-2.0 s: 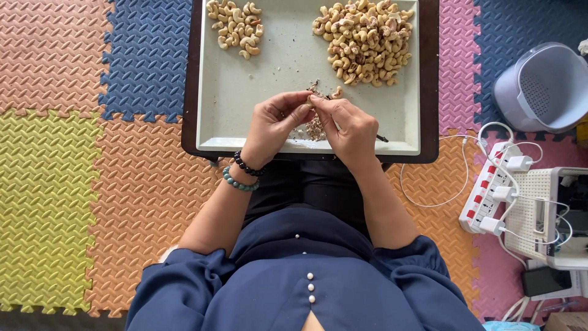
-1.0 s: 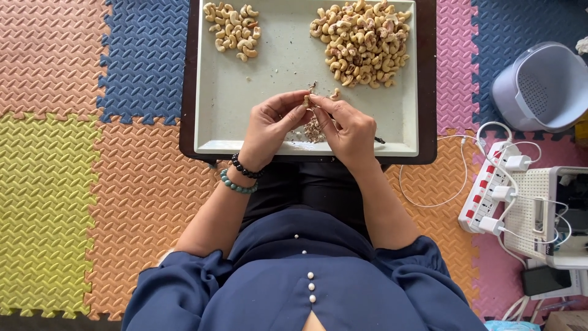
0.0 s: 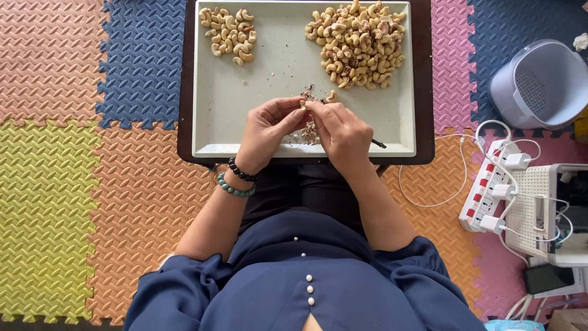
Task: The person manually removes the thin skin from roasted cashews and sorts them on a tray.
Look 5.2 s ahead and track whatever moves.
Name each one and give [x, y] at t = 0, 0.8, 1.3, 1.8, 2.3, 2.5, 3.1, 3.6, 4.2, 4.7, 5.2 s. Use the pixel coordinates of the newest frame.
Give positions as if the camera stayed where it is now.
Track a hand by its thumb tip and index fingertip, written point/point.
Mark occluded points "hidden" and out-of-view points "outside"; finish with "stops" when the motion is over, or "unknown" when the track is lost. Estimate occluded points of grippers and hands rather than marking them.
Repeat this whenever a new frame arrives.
small black peeling knife: [378, 143] [376, 143] [375, 139] [375, 139] [376, 141] [382, 116] [369, 109] [380, 134] [377, 140] stops
cashew nut: [303, 105] [302, 103] [299, 98] [300, 98] [299, 103] [260, 65] [267, 30] stops
cashew nut: [331, 96] [331, 96] [331, 96] [331, 96] [331, 96] [331, 96] [322, 87] [308, 92] [305, 101] stops
left hand: [299, 111]/[301, 99] [300, 108]/[303, 98] [296, 102]/[295, 82] [296, 105]/[297, 89] [302, 106]/[301, 93] [271, 73]/[273, 57] [321, 92]/[316, 84] [301, 91]/[306, 85] [300, 107]/[301, 92] stops
right hand: [314, 108]/[307, 103] [317, 106]/[307, 99] [314, 107]/[308, 98] [313, 106]/[305, 100] [310, 109]/[304, 101] [367, 104]/[372, 93] [357, 95]/[358, 80] [313, 102]/[311, 95] [315, 108]/[310, 97] stops

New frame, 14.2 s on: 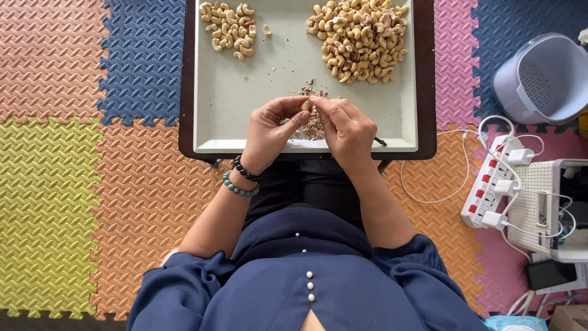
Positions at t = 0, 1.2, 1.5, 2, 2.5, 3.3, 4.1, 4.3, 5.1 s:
left hand: [309, 114]/[305, 97] [293, 104]/[297, 91] [304, 113]/[300, 89] stops

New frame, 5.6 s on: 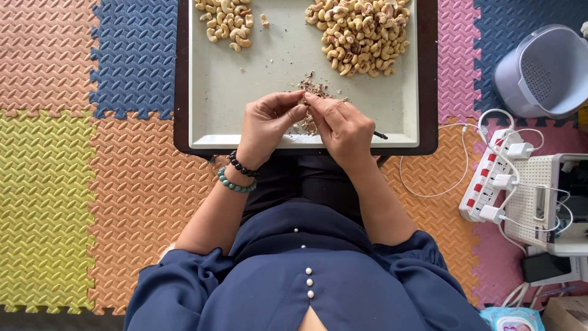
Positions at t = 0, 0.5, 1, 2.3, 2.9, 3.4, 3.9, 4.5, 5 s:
small black peeling knife: [379, 135] [380, 137] [380, 141] [392, 139] [394, 143] [380, 135] [380, 133] [381, 137] [379, 133]
cashew nut: hidden hidden hidden hidden [312, 74] [305, 94] stops
left hand: [306, 108]/[302, 93] [307, 108]/[300, 97] [308, 105]/[300, 100] [325, 45]/[324, 50] [316, 79]/[318, 64] [299, 98]/[300, 89] [303, 103]/[304, 91] [302, 104]/[302, 96] [306, 104]/[302, 88]
right hand: [312, 107]/[305, 96] [316, 103]/[311, 90] [316, 101]/[310, 89] [333, 101]/[332, 91] [335, 97]/[332, 89] [314, 99]/[308, 91] [313, 104]/[309, 92] stops

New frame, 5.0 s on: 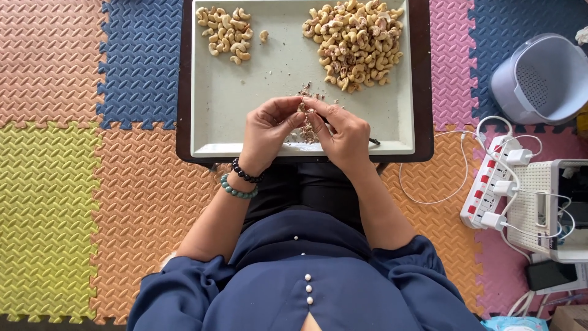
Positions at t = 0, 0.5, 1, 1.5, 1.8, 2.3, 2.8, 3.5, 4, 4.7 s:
left hand: [303, 113]/[300, 98] [301, 114]/[301, 103] [306, 118]/[300, 98] [309, 119]/[300, 103] [306, 118]/[300, 100] [307, 121]/[301, 103] [307, 121]/[298, 106] stops

